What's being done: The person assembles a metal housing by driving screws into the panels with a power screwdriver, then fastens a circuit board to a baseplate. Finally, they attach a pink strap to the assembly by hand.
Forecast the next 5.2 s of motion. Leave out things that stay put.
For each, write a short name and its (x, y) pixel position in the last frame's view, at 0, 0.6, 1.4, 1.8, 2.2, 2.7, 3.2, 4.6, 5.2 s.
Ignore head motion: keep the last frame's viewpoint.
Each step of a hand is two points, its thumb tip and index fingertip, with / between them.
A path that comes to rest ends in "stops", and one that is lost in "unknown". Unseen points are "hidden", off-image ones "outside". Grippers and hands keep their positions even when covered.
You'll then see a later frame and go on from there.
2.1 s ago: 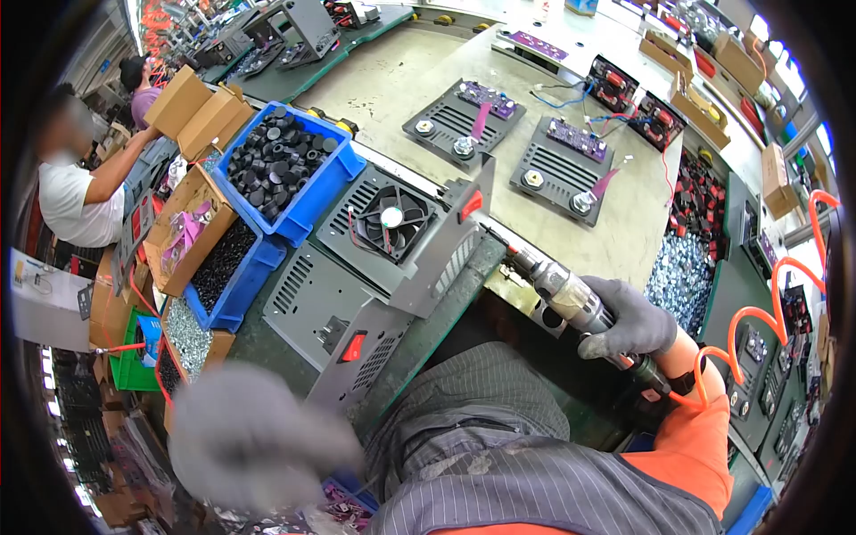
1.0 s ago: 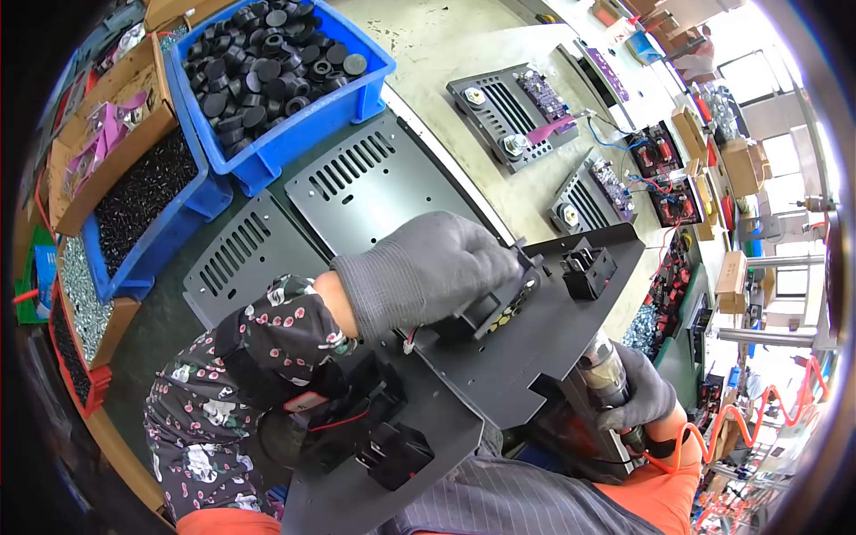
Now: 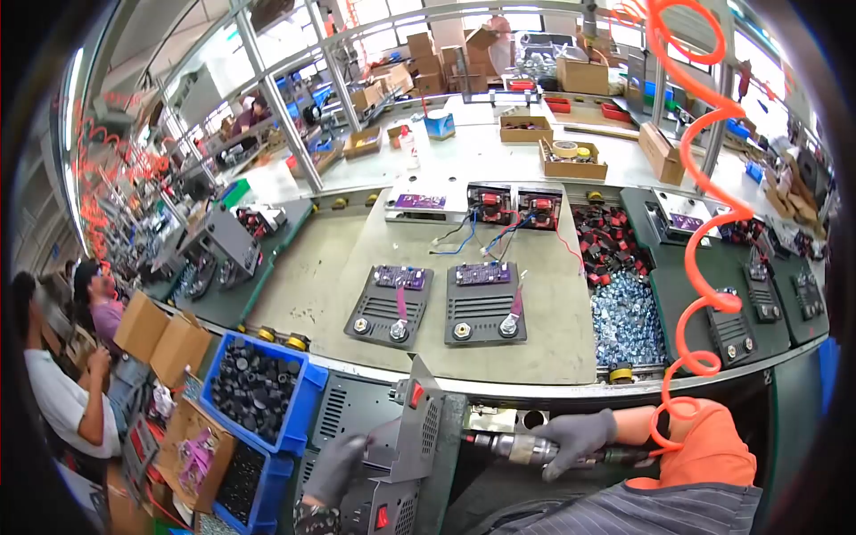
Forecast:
pneumatic screwdriver: (528, 449) (506, 496) (542, 507) (543, 489) (529, 462) (522, 461) (512, 463) (504, 499) (527, 516)
left hand: (347, 452)/(360, 449) outside (446, 505)/(452, 497) (458, 493)/(470, 486) (406, 466)/(370, 433) (420, 466)/(406, 446) (420, 463)/(403, 451) (431, 517)/(444, 508) (428, 520)/(437, 507)
right hand: (547, 480)/(521, 452) (517, 523)/(502, 494) (572, 527)/(538, 511) (573, 511)/(534, 493) (556, 487)/(519, 466) (552, 485)/(517, 465) (543, 489)/(509, 470) (518, 526)/(509, 503) outside/(530, 526)

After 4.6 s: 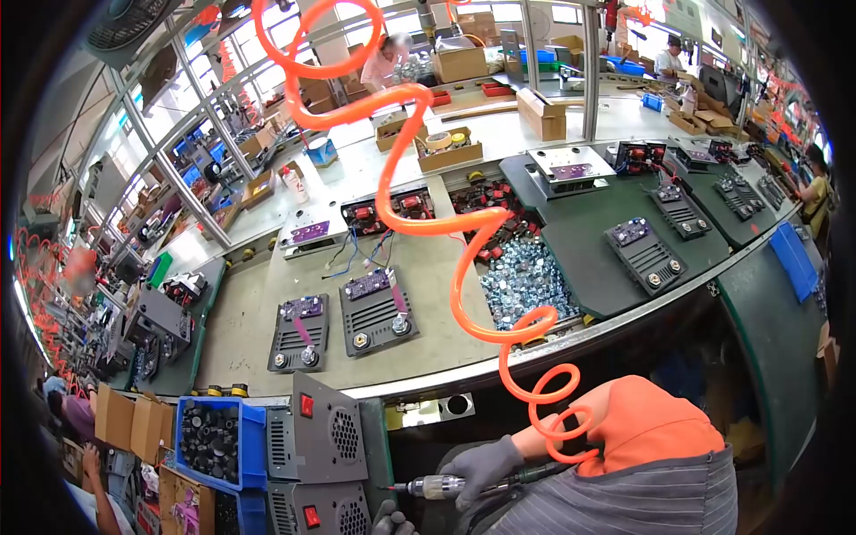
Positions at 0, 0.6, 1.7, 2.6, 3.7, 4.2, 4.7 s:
pneumatic screwdriver: (444, 487) (462, 499) (456, 449) (451, 467) (469, 471) (476, 482) (483, 480)
left hand: (382, 517)/(391, 506) (375, 519)/(379, 506) (313, 466)/(299, 465) outside/(407, 533) (374, 515)/(382, 502) (361, 506)/(394, 507) (367, 490)/(400, 509)
right hand: (464, 509)/(454, 489) (495, 516)/(472, 507) (469, 468)/(443, 455) (469, 486)/(442, 467) (491, 500)/(453, 483) (497, 504)/(460, 490) (505, 493)/(467, 478)

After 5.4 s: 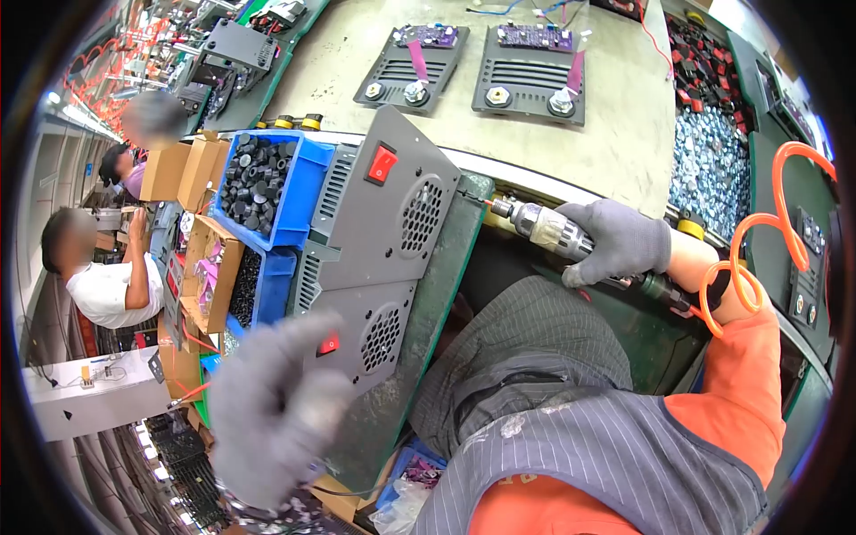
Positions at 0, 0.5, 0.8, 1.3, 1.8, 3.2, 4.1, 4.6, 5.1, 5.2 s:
pneumatic screwdriver: (556, 233) (535, 219) (538, 233) (558, 301) (608, 273) (546, 269) stops
gray L-shaped metal housing with red switch: (391, 207) (395, 205) (382, 215) (382, 215) (382, 215) (215, 322) (313, 342) stops
gray L-shaped metal housing with red switch: (358, 328) (358, 328) (358, 328) (358, 328) (358, 328) (358, 328) (316, 430) (313, 431) (310, 436) (310, 438)
vented panel with purple circuit board and pink strap: (531, 74) (531, 74) (531, 74) (531, 74) (531, 74) (531, 74) (535, 73) (591, 101) (702, 70) (309, 274)
left hand: (347, 381)/(321, 328) (344, 260)/(340, 261) (253, 239)/(271, 237) (273, 298)/(245, 290) (286, 322)/(247, 309) (268, 485)/(260, 475) (309, 438)/(297, 433) stops
right hand: (577, 279)/(557, 227) (559, 264)/(542, 214) (566, 283)/(545, 228) (574, 350)/(566, 303) (599, 273)/(613, 284) (235, 314)/(197, 284) (600, 81)/(602, 102) (643, 117)/(639, 128) (744, 206)/(734, 159) (474, 290)/(439, 158)

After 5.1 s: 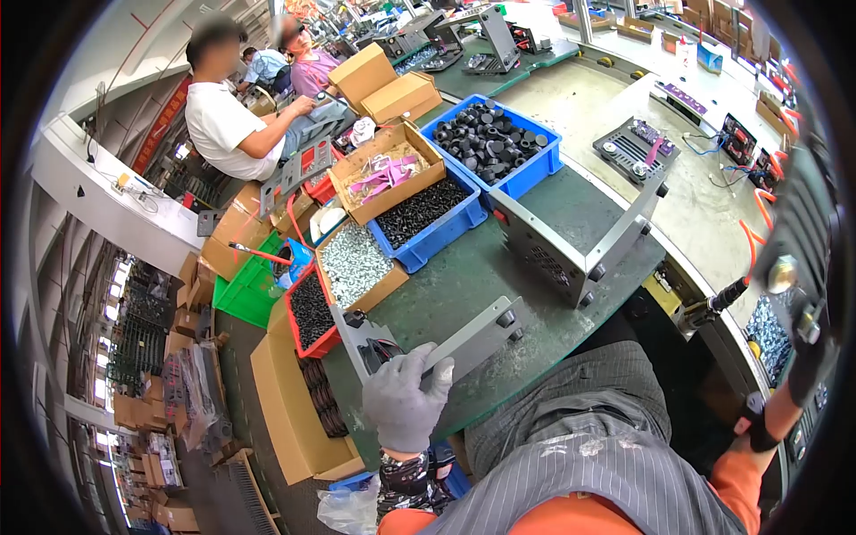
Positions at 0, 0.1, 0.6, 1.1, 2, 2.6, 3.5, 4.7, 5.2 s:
gray L-shaped metal housing with red switch: (578, 267) (578, 267) (578, 267) (578, 267) (613, 244) (557, 259) hidden (578, 249) (584, 252)
gray L-shaped metal housing with red switch: (428, 364) (427, 364) (411, 385) (432, 349) (447, 371) stops
vented panel with purple circuit board and pink strap: (800, 221) (712, 201) (471, 255) (475, 247) (472, 260) stops
vented panel with purple circuit board and pink strap: (635, 150) (635, 150) (635, 150) (635, 150) (635, 150) (635, 150) (636, 152) (620, 164) (601, 167)
left hand: (453, 360)/(430, 349) (450, 362)/(428, 354) (435, 389)/(410, 383) (458, 347)/(434, 343) (597, 282)/(598, 224) (539, 289)/(531, 252) unknown
right hand: (800, 294)/(800, 274) (763, 233)/(763, 199) (502, 289)/(488, 253) (481, 270)/(468, 230) (659, 287)/(648, 280) (660, 160)/(664, 156) (659, 164)/(664, 169) (627, 159)/(614, 142) (623, 175)/(601, 152)

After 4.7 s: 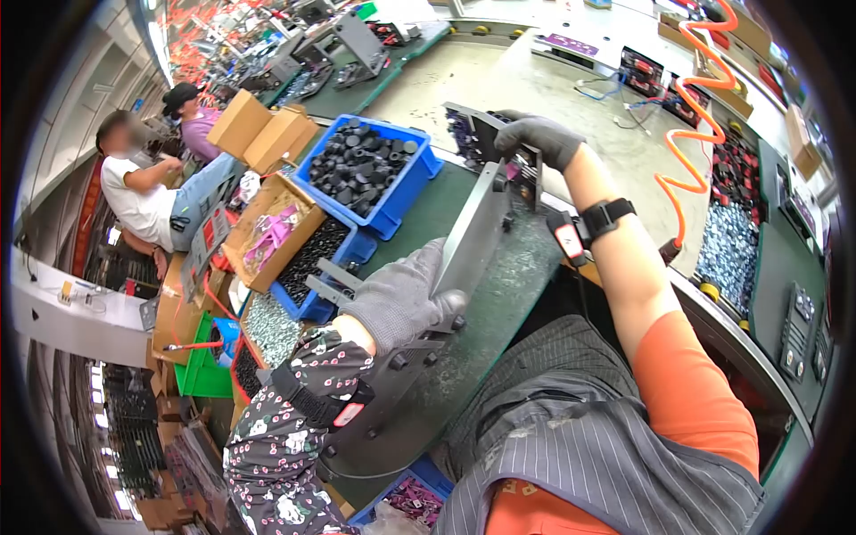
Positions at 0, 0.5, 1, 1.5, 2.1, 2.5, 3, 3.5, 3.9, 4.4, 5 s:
pneumatic screwdriver: (667, 251) (667, 251) (667, 251) (667, 251) (667, 251) (667, 251) (642, 270) (647, 281) (673, 294) (558, 353) (586, 332)
gray L-shaped metal housing with red switch: (461, 261) (470, 261) (475, 254) (449, 284) stops
vented panel with purple circuit board and pink strap: (492, 150) (468, 162) (449, 169) (471, 170) stops
left hand: (460, 290)/(434, 238) (461, 299)/(439, 251) (457, 296)/(439, 262) (225, 328)/(212, 295) (266, 383)/(254, 370) (260, 382)/(257, 376) (235, 388)/(235, 384) (227, 394)/(225, 387) (229, 394)/(227, 387) (315, 396)/(328, 372) (477, 303)/(495, 297)
right hand: (497, 143)/(483, 126) (493, 165)/(467, 144) (486, 170)/(459, 150) (531, 171)/(523, 161) (559, 189)/(549, 178) (642, 334)/(637, 330) (635, 241)/(639, 250) (626, 296)/(624, 298) (664, 310)/(652, 305) (582, 377)/(562, 332) (618, 374)/(574, 338)

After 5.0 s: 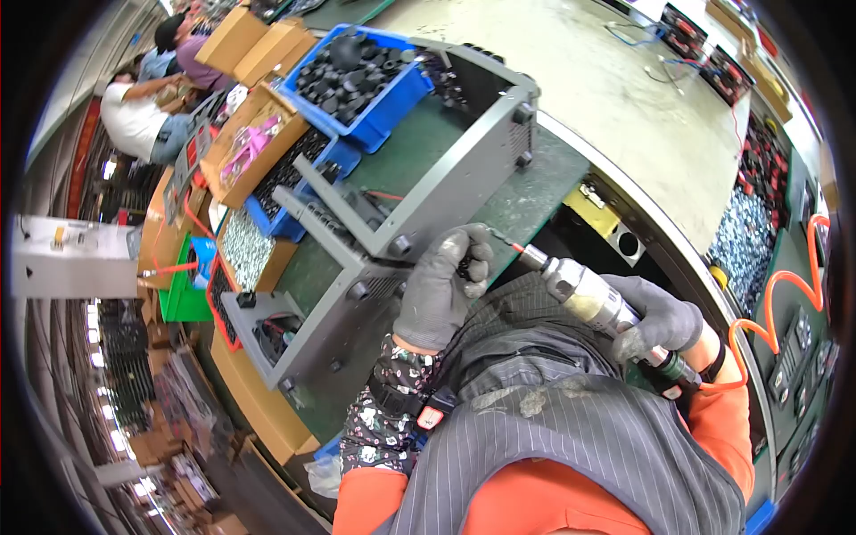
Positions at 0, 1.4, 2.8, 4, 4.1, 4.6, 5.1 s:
pneumatic screwdriver: (588, 297) (642, 174) (573, 321) (623, 275) (631, 241) (619, 190) (613, 182)
gray L-shaped metal housing with red switch: (435, 194) (486, 157) (440, 189) (440, 189) (440, 189) (474, 177) (481, 171)
left hand: (462, 236)/(484, 232) (488, 112)/(461, 136) (464, 235)/(485, 231) (527, 232)/(528, 243) (532, 221)/(520, 221) (479, 175)/(457, 158) (476, 176)/(459, 162)
right hand: (616, 355)/(572, 298) (642, 230)/(616, 193) (587, 368)/(567, 310) (624, 333)/(599, 279) (628, 295)/(612, 247) (625, 244)/(605, 198) (619, 232)/(602, 179)

